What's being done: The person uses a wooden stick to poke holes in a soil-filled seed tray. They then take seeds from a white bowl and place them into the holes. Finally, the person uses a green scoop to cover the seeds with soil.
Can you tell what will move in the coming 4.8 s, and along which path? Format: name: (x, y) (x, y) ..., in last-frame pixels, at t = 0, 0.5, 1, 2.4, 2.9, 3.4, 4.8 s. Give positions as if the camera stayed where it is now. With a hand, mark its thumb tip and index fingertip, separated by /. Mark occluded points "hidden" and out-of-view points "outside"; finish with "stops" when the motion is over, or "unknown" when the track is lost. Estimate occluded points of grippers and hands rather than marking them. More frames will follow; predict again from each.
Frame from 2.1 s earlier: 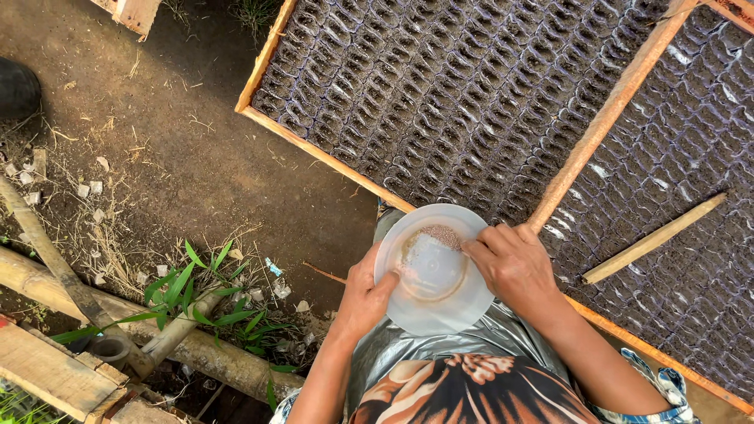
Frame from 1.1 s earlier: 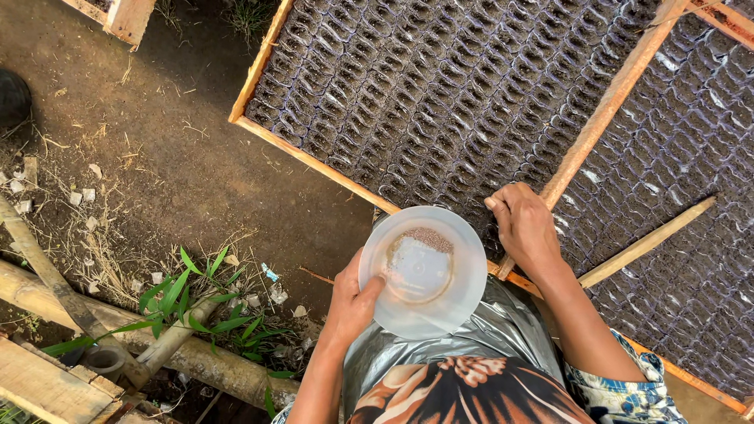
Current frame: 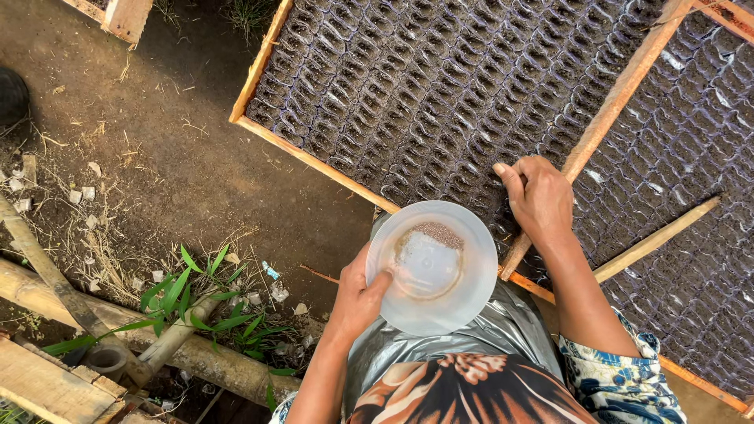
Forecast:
white plastic seed bowl: (431, 267) (438, 264) (451, 256) (453, 233) (452, 230) (454, 225) (471, 191)
left hand: (382, 275)/(390, 240) (389, 270)/(397, 239) (401, 260)/(411, 232) (404, 236)/(414, 205) (402, 233)/(411, 200) (404, 227)/(413, 194) (422, 190)/(436, 158)
right hand: (499, 165)/(516, 186) (506, 156)/(524, 179) (500, 204)/(506, 208) (514, 154)/(526, 167) (520, 136)/(531, 155) (529, 126)/(541, 149) (512, 166)/(512, 177)

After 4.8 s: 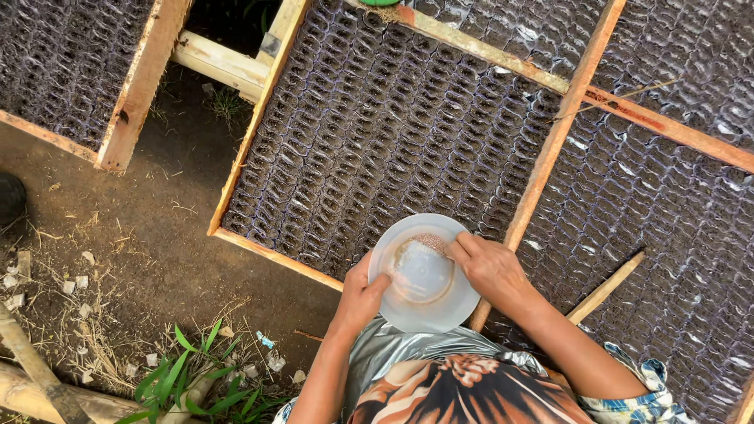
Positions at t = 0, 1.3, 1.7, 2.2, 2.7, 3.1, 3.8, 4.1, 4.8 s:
white plastic seed bowl: (425, 273) (427, 265) (427, 265) (428, 263) (432, 260) (444, 253) (451, 234) (449, 228) (450, 224)
left hand: (382, 277)/(392, 246) (382, 273)/(389, 241) (384, 272)/(389, 241) (384, 268)/(391, 236) (388, 267)/(393, 234) (399, 257)/(408, 227) (405, 232)/(419, 205) (405, 224)/(421, 199) (404, 222)/(418, 197)
right hand: (455, 251)/(459, 259) (481, 193)/(490, 205) (485, 187)/(496, 200) (488, 175)/(500, 190) (494, 163)/(504, 178) (505, 155)/(510, 167) (484, 210)/(473, 204) (479, 204)/(484, 213) (507, 146)/(515, 161)

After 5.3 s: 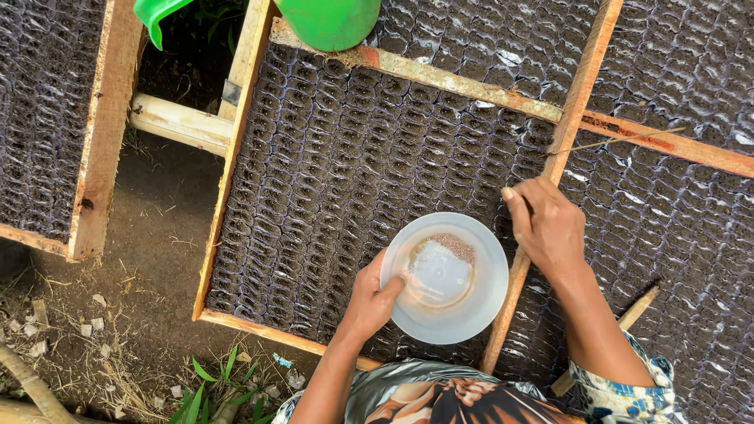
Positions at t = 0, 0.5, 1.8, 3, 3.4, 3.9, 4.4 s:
white plastic seed bowl: (444, 278) (450, 276) (449, 264) (454, 260) (458, 257) (457, 252) (459, 250)
left hand: (394, 280)/(407, 248) (399, 274)/(415, 242) (396, 266)/(411, 233) (405, 260)/(417, 226) (407, 259)/(423, 227) (406, 255)/(421, 223) (408, 253)/(420, 219)
right hand: (507, 190)/(513, 204) (484, 255)/(490, 261) (500, 162)/(511, 174) (488, 239)/(481, 237) (489, 229)/(489, 232) (512, 142)/(516, 144) (512, 130)/(516, 131)

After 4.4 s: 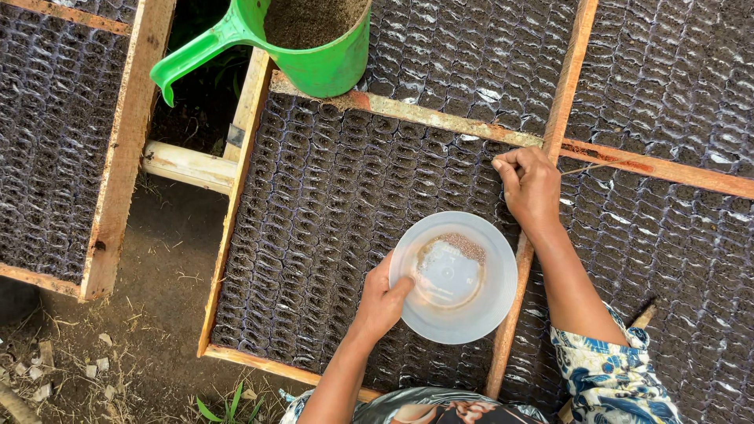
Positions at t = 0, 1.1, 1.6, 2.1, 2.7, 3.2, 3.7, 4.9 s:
white plastic seed bowl: (454, 277) (453, 261) (448, 262) (455, 264) stops
thin dry twig: (586, 168) (586, 168) (586, 168) (586, 168) (586, 168) (609, 152) (599, 146) (591, 150)
left hand: (404, 282)/(415, 248) (405, 264)/(411, 229) (400, 265)/(407, 231) (409, 266)/(417, 232) (407, 264)/(415, 228) (405, 267)/(413, 232) stops
right hand: (497, 161)/(500, 162) (490, 216)/(486, 222) (505, 140)/(506, 145) (487, 246)/(478, 242) (519, 194)/(518, 202) (540, 151)/(555, 164) (528, 161)/(544, 171) (525, 174)/(539, 183)

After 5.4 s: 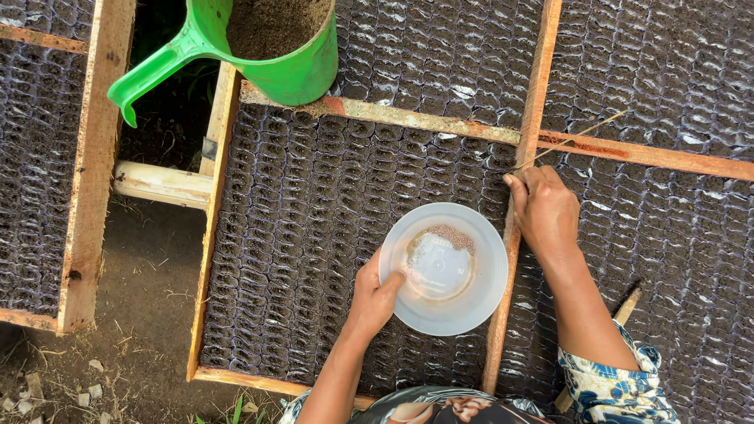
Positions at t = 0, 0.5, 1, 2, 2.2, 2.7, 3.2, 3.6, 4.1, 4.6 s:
white plastic seed bowl: (443, 269) (451, 286) (447, 287) (441, 280) (441, 280) (439, 283) (442, 289) (443, 297) (451, 321) (450, 318)
left hand: (396, 274)/(401, 238) (406, 289)/(412, 255) (401, 289)/(408, 254) (394, 286)/(400, 251) (394, 285)/(400, 251) (392, 289)/(397, 253) (393, 296)/(397, 260) (394, 304)/(396, 266) (405, 332)/(405, 294) (405, 338)/(400, 299)
right hand: (508, 179)/(524, 192) (490, 277)/(480, 268) (474, 270)/(481, 273) (501, 186)/(509, 195) (503, 185)/(511, 194) (507, 197)/(516, 209) (507, 202)/(512, 210) (511, 214)/(510, 218) (485, 308)/(490, 313) (493, 272)/(497, 275)

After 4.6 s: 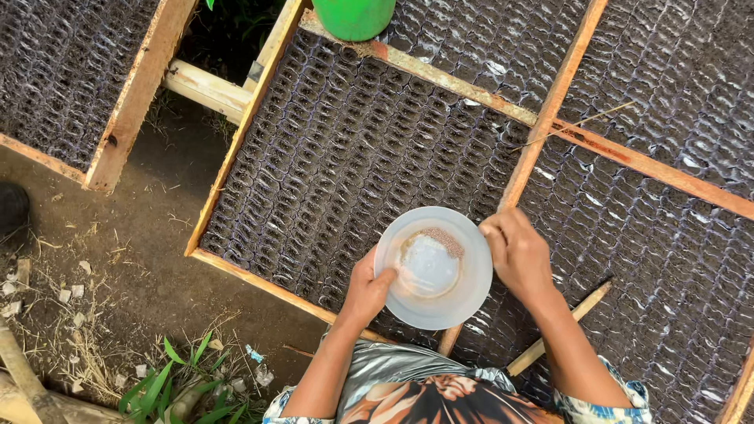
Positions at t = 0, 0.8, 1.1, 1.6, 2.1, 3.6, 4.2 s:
white plastic seed bowl: (434, 267) (427, 271) (429, 275) (431, 275) (429, 272) (426, 276) (429, 287)
left hand: (389, 274)/(393, 241) (383, 279)/(389, 248) (383, 280)/(390, 248) (388, 279)/(394, 246) (387, 275)/(392, 244) (382, 281)/(388, 247) (387, 287)/(394, 257)
right hand: (484, 226)/(487, 232) (493, 192)/(503, 202) (475, 240)/(479, 243) (459, 265)/(469, 272) (467, 248)/(470, 250) (489, 221)/(492, 222) (462, 279)/(459, 273)

